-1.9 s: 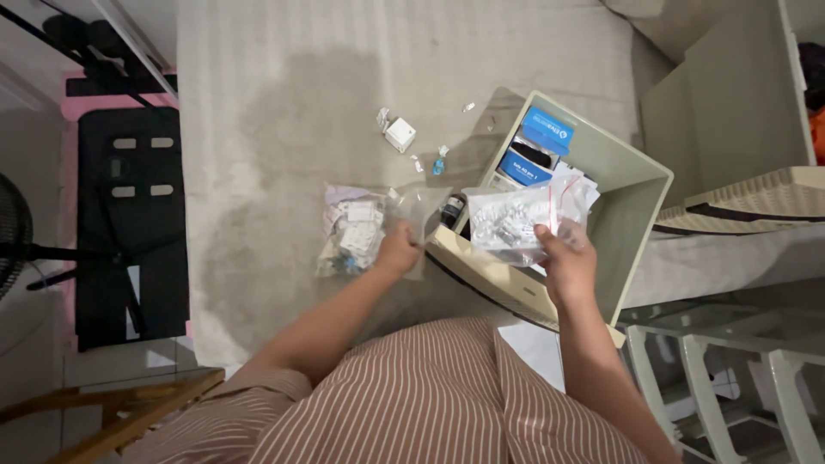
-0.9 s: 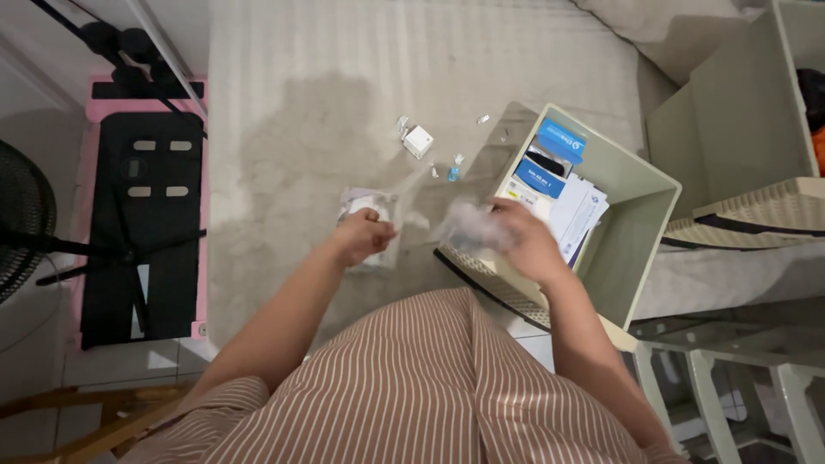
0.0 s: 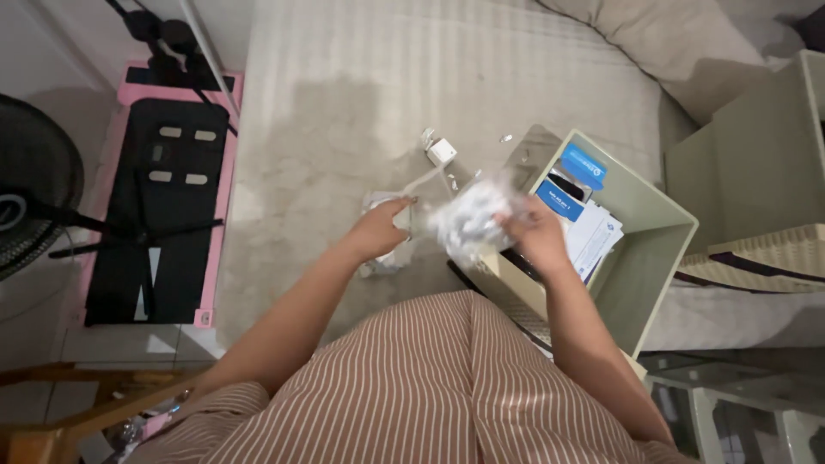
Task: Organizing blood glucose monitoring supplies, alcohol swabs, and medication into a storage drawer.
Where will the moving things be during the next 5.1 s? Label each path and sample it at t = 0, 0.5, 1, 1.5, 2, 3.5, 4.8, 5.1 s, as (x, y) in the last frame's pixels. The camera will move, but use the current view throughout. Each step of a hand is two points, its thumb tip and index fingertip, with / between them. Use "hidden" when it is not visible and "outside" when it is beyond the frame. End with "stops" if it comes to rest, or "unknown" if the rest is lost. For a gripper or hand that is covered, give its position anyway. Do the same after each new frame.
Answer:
large clear zip bag: (415, 206) (424, 212) (416, 218) (421, 221) (422, 235) (456, 249) (437, 237) (445, 248)
small zip bag of silver blister packs: (472, 217) (469, 214) (484, 209) (440, 211) (430, 234) hidden hidden hidden
left hand: (403, 232)/(411, 197) (413, 229)/(417, 183) (407, 240)/(417, 193) (432, 256)/(432, 200) (426, 257)/(431, 203) (460, 201)/(470, 194) (410, 198)/(422, 181) (434, 215)/(443, 199)
right hand: (492, 225)/(495, 216) (497, 216)/(506, 209) (518, 208)/(528, 214) (466, 219)/(474, 212) (446, 240)/(461, 227) (492, 299)/(484, 295) (462, 235)/(468, 213) (448, 228)/(446, 215)

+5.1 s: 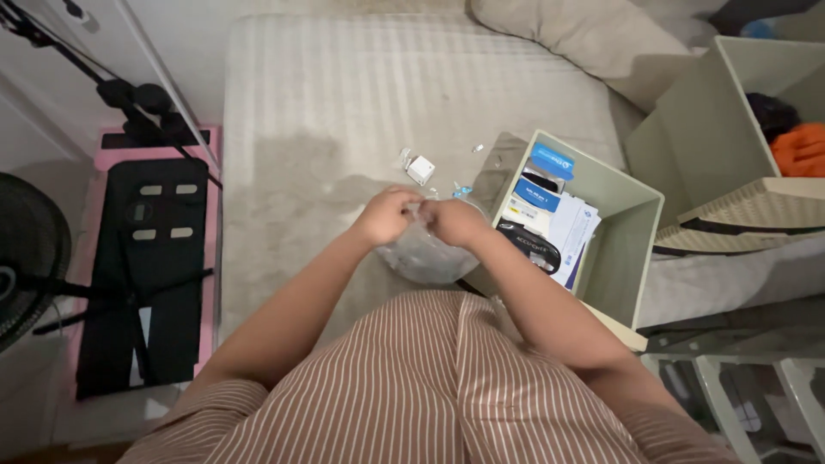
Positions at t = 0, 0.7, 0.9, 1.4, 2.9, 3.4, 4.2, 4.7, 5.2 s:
large clear zip bag: (429, 245) (422, 237) (417, 228) (407, 232) (411, 248) (410, 252) (408, 254) (400, 252) (402, 258)
left hand: (414, 215)/(420, 198) (394, 189)/(392, 183) (378, 174)/(376, 171) (361, 205)/(354, 198) (360, 214)/(356, 205) (404, 224)/(404, 221) (400, 230)/(401, 223) (381, 220)/(384, 221) (398, 225)/(396, 228)
right hand: (430, 226)/(426, 215) (485, 243)/(492, 236) (500, 228)/(508, 225) (474, 211)/(473, 205) (477, 233)/(479, 229) (455, 238)/(455, 231) (435, 232)/(434, 226) (424, 234)/(422, 217) (407, 238)/(409, 226)

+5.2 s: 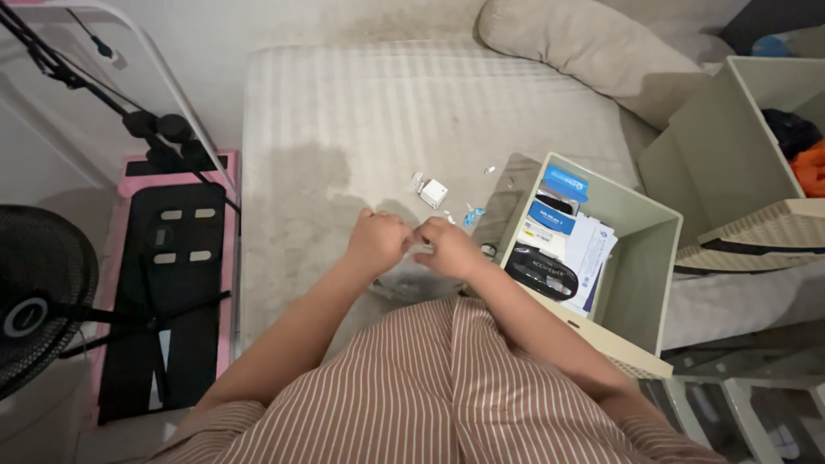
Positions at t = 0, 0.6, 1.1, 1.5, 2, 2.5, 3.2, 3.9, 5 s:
large clear zip bag: (412, 275) (415, 274) (416, 266) (419, 270) (413, 263) (405, 252) (459, 216) (764, 280) (602, 239)
left hand: (408, 242)/(406, 245) (410, 245)/(406, 243) (392, 237)/(395, 236) (407, 237)/(406, 240) (378, 228)/(376, 231) (368, 229)/(370, 210) (451, 171)/(448, 166) (579, 215)/(568, 187) (525, 271)/(537, 224)
right hand: (417, 255)/(419, 243) (424, 248)/(426, 242) (450, 243)/(448, 240) (428, 245)/(430, 241) (445, 237)/(445, 234) (432, 226)/(437, 223) (492, 236)/(511, 190) (755, 319)/(742, 311) (630, 247)/(629, 256)

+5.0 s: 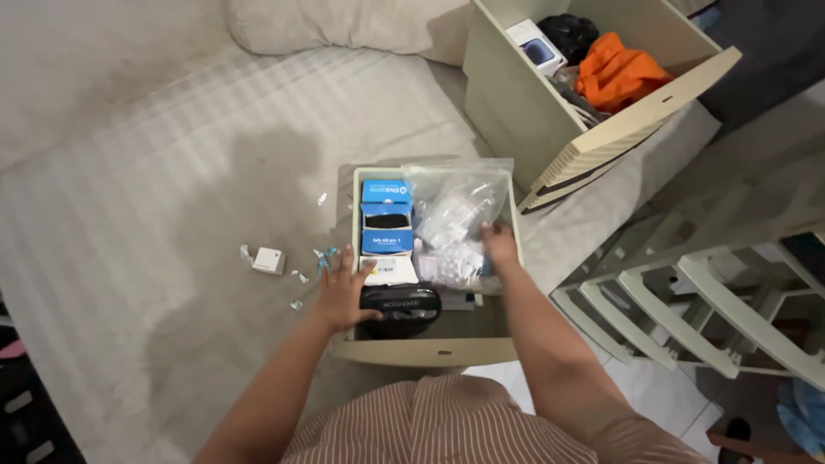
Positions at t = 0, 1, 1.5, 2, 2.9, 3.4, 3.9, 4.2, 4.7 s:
large clear zip bag: (455, 222) (463, 243) stops
small white and green box: (268, 260) (268, 260) (268, 260) (268, 260) (291, 282) (422, 337) (486, 321) (481, 318) (484, 294)
left hand: (382, 317)/(372, 260) (376, 330)/(370, 267) (309, 329)/(307, 304) (215, 347)/(223, 337) (290, 322)/(262, 256) (426, 375)/(418, 312) (428, 350)/(417, 295) (429, 347)/(419, 294) (427, 342)/(416, 288)
right hand: (480, 221)/(487, 223) (414, 306)/(432, 277) (347, 324)/(363, 287) (271, 294)/(260, 249) (304, 265)/(282, 279) (423, 327)/(416, 328) (482, 329)/(489, 305) (481, 329)/(482, 311) (489, 284)/(480, 285)

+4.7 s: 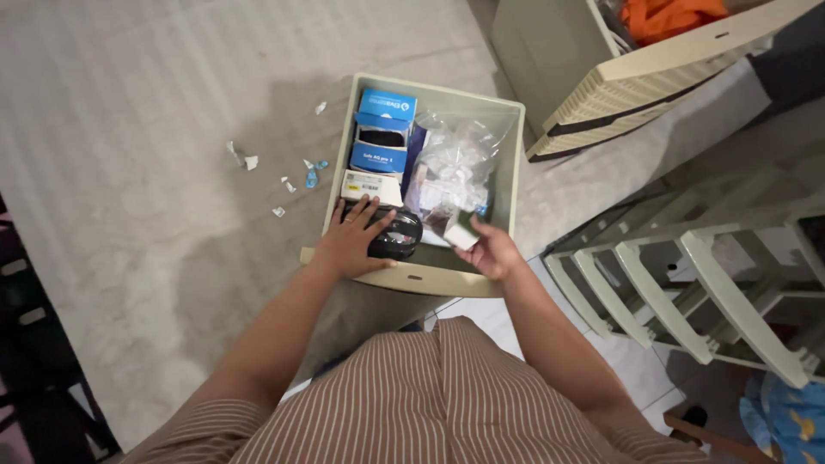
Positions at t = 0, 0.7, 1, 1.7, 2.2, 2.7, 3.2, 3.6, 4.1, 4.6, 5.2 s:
small white and green box: (462, 232) (557, 202) (520, 220) (521, 204) stops
dark bottle with purple cap: (317, 235) (317, 235) (317, 235) (317, 235) (317, 235) (317, 235) (317, 235) (336, 228) (323, 222) (312, 237) (455, 237)
green plastic drawer of medical supplies: (425, 187) (424, 191) (424, 195) (418, 201) (413, 209) (411, 208) (407, 197) (410, 193) (416, 191) (418, 205) (424, 203)
left hand: (393, 267)/(392, 212) (392, 265)/(390, 214) (392, 264)/(388, 210) (364, 232)/(354, 203) (299, 242)/(284, 228) (259, 289)/(266, 285) (311, 277)/(320, 258) (343, 251)/(353, 239) (329, 239)/(332, 234) (323, 238)/(327, 228) (387, 248)/(371, 200)
right hand: (469, 223)/(459, 224) (559, 197)/(552, 200) (526, 218)/(520, 220) (510, 206)/(519, 202) (324, 273)/(337, 221) (298, 283)/(318, 254) (313, 278)/(333, 269) (307, 273)/(325, 259) (310, 273)/(325, 259) (303, 283)/(327, 227) (446, 230)/(458, 221)

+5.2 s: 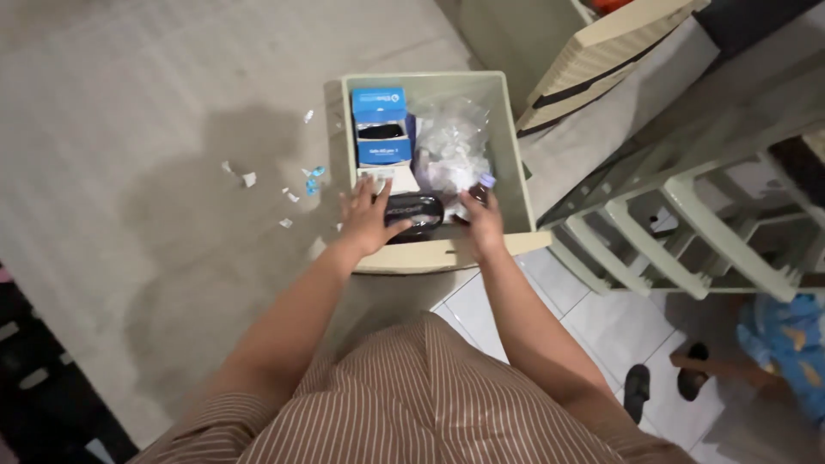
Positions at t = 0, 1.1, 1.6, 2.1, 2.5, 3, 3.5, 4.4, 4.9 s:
dark bottle with purple cap: (477, 195) (469, 189) (466, 197) (448, 144) (451, 193) (445, 221) stops
green plastic drawer of medical supplies: (436, 174) (432, 158) (432, 157) (436, 157) (435, 155) (435, 153) (435, 158) (438, 159) (435, 177)
left hand: (410, 221)/(386, 178) (399, 207)/(378, 178) (399, 210)/(385, 188) (400, 211)/(386, 191) (394, 214)/(385, 192) (406, 210)/(384, 180) (402, 208)/(381, 180) (391, 246)/(375, 204) (313, 265)/(305, 249)
right hand: (464, 193)/(472, 185) (468, 189)/(478, 175) (464, 198)/(473, 186) (454, 146)/(462, 136) (453, 186)/(457, 174) (443, 235)/(439, 216) (463, 214)/(456, 185) (447, 214)/(453, 208) (332, 255)/(342, 202)

